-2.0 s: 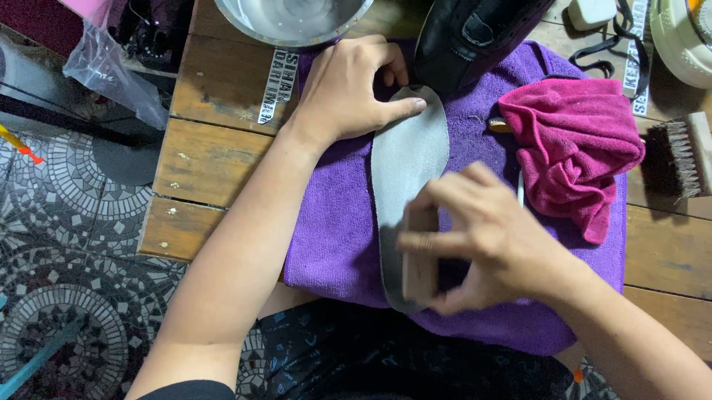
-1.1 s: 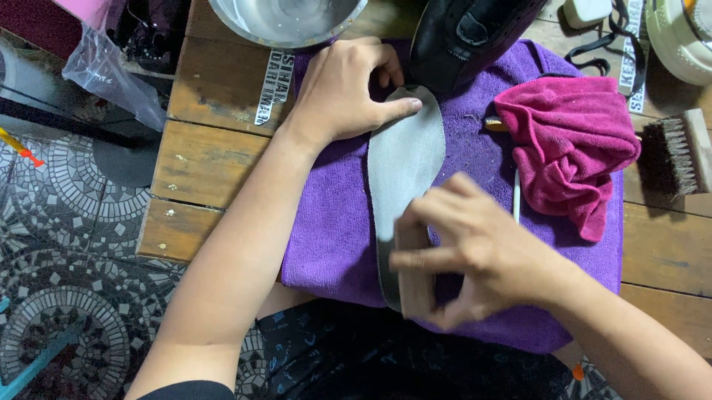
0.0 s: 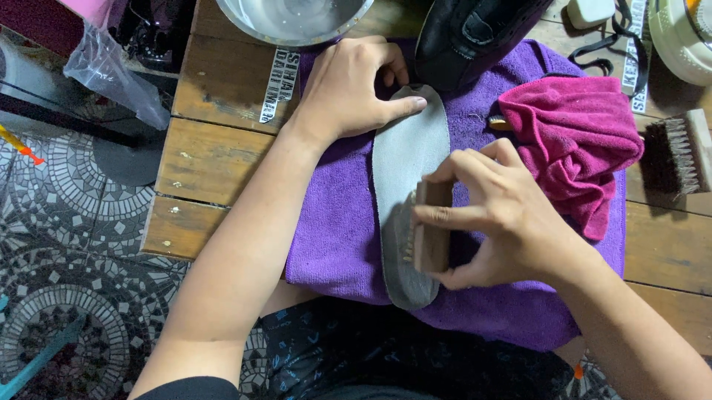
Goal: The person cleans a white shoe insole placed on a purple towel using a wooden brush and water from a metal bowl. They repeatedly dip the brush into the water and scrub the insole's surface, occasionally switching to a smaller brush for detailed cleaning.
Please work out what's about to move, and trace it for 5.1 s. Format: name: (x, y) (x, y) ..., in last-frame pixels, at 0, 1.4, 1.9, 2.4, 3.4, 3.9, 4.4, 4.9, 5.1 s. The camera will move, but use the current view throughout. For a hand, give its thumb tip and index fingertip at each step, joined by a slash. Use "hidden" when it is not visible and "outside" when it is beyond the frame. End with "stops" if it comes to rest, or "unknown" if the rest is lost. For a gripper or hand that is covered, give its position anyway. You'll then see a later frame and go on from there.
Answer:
wooden brush with yellow bristles: (429, 227) (436, 255) (443, 161) (423, 226) (420, 165) (413, 133) (383, 162) (399, 164) (401, 224)
left hand: (425, 102)/(397, 87) (423, 102)/(396, 88) (423, 99)/(397, 87) (416, 86)/(396, 83) (410, 81)/(401, 85) (410, 85)/(401, 85) (396, 79)/(405, 84) stops
right hand: (422, 266)/(409, 219) (439, 308)/(409, 250) (428, 201)/(430, 147) (426, 290)/(403, 214) (409, 208)/(411, 152) (393, 180)/(406, 122) (368, 208)/(355, 155) (388, 203)/(382, 153) (398, 270)/(374, 221)

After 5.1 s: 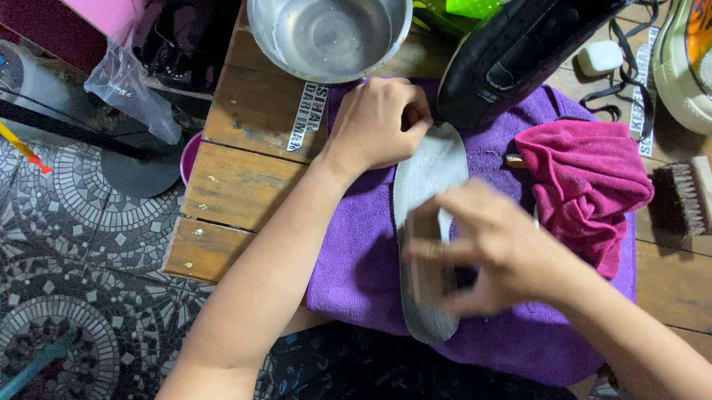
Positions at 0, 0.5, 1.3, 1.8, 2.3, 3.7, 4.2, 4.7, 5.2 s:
wooden brush with yellow bristles: (427, 258) (421, 214) (415, 245) (431, 319) (444, 285) (434, 261) (431, 201) (430, 215) (440, 186)
white shoe insole: (426, 222) (427, 232) (427, 226) (426, 226) (425, 226) (426, 219) (422, 234) (423, 237) (424, 231)
right hand: (423, 302)/(401, 254) (414, 259)/(404, 206) (420, 295)/(394, 237) (429, 362)/(417, 313) (442, 320)/(429, 266) (433, 302)/(414, 252) (421, 244)/(419, 193) (422, 254)/(424, 198) (430, 228)/(429, 173)

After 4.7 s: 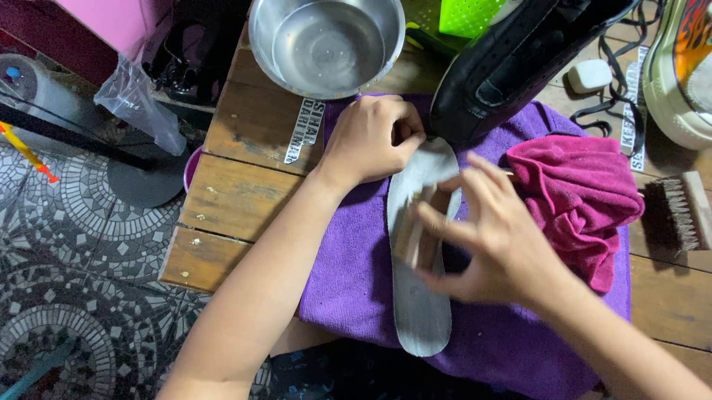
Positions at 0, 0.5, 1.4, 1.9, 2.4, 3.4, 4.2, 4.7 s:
wooden brush with yellow bristles: (421, 229) (431, 200) (442, 217) (439, 239) (516, 210) (460, 197) (431, 214) (437, 202)
white shoe insole: (416, 251) (417, 245) (413, 248) (413, 244) (420, 240) (417, 267) stops
left hand: (417, 136)/(418, 138) (417, 133)/(420, 136) (416, 134)/(421, 138) (433, 146)/(426, 135) (439, 129)/(439, 131) (427, 159)/(425, 155) (423, 153)/(419, 151) (427, 156)/(426, 157)
right hand: (414, 268)/(414, 212) (421, 242)/(419, 188) (439, 264)/(436, 206) (428, 290)/(422, 232) (547, 258)/(506, 187) (454, 242)/(461, 178) (426, 254)/(426, 202) (421, 236)/(433, 186)

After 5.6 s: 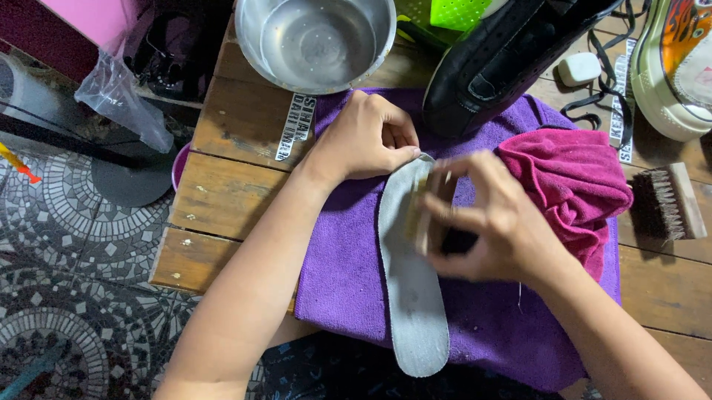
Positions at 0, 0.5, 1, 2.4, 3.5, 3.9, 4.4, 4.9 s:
wooden brush with yellow bristles: (431, 211) (398, 52) (330, 38) (395, 26) (419, 205) (394, 228) (405, 187) (391, 231)
left hand: (414, 150)/(417, 153) (411, 151)/(410, 156) (402, 154)/(406, 155) (413, 154)/(414, 155) (398, 154)/(418, 149) (397, 155)/(415, 150) (391, 152)/(413, 150) (399, 156)/(416, 151)
right hand: (416, 249)/(421, 203) (375, 92)/(381, 12) (315, 67)/(325, 12) (423, 3)/(416, 39) (402, 243)/(400, 198) (388, 266)/(371, 222) (390, 223)/(390, 177) (381, 270)/(369, 228)

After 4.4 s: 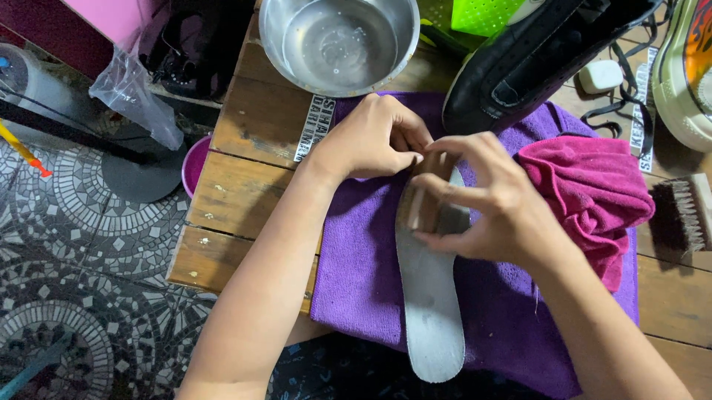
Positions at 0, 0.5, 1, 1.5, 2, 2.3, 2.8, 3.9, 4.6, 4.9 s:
wooden brush with yellow bristles: (427, 192) (412, 236) (427, 185) (421, 225) (425, 191) (430, 215) (456, 196) (463, 201) (461, 212) (455, 239)
left hand: (410, 156)/(433, 154) (419, 160)/(436, 156) (422, 131)/(438, 142) (433, 108)/(438, 144) (432, 108)/(437, 150) (437, 113)/(438, 145) (432, 160)/(440, 147) (443, 160)/(443, 161) stops
right hand: (410, 227)/(413, 181) (400, 274)/(390, 232) (415, 226)/(419, 179) (410, 273)/(398, 224) (414, 225)/(413, 186) (412, 252)/(407, 213) (439, 240)/(441, 192) (444, 241)/(445, 196) (451, 252)/(443, 207) (442, 286)/(436, 243)

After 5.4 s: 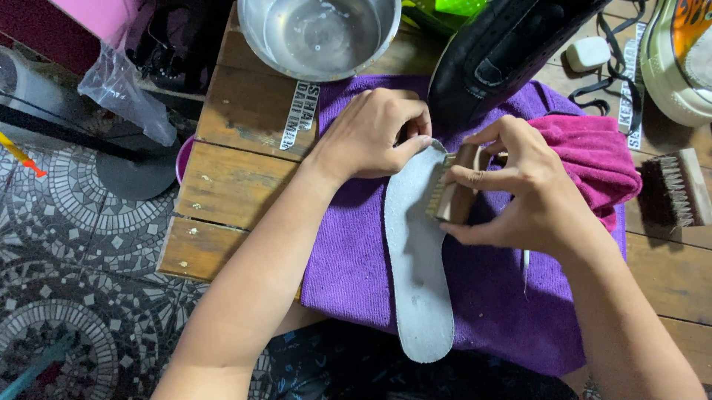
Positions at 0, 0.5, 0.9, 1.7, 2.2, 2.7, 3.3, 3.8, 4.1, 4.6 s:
wooden brush with yellow bristles: (455, 184) (442, 234) (433, 220) (419, 213) (409, 230) (402, 228) (405, 200) (403, 234) (413, 189) (406, 228)
left hand: (427, 142)/(422, 139) (425, 140)/(423, 143) (423, 141)/(424, 141) (418, 142)/(420, 142) (411, 140)/(421, 140) stops
right hand: (441, 226)/(443, 179) (429, 273)/(421, 232) (419, 256)/(412, 218) (401, 243)/(407, 216) (398, 264)/(389, 230) (388, 251)/(381, 234) (391, 229)/(415, 224) (391, 279)/(387, 241) (391, 218)/(411, 203) (398, 263)/(402, 233)

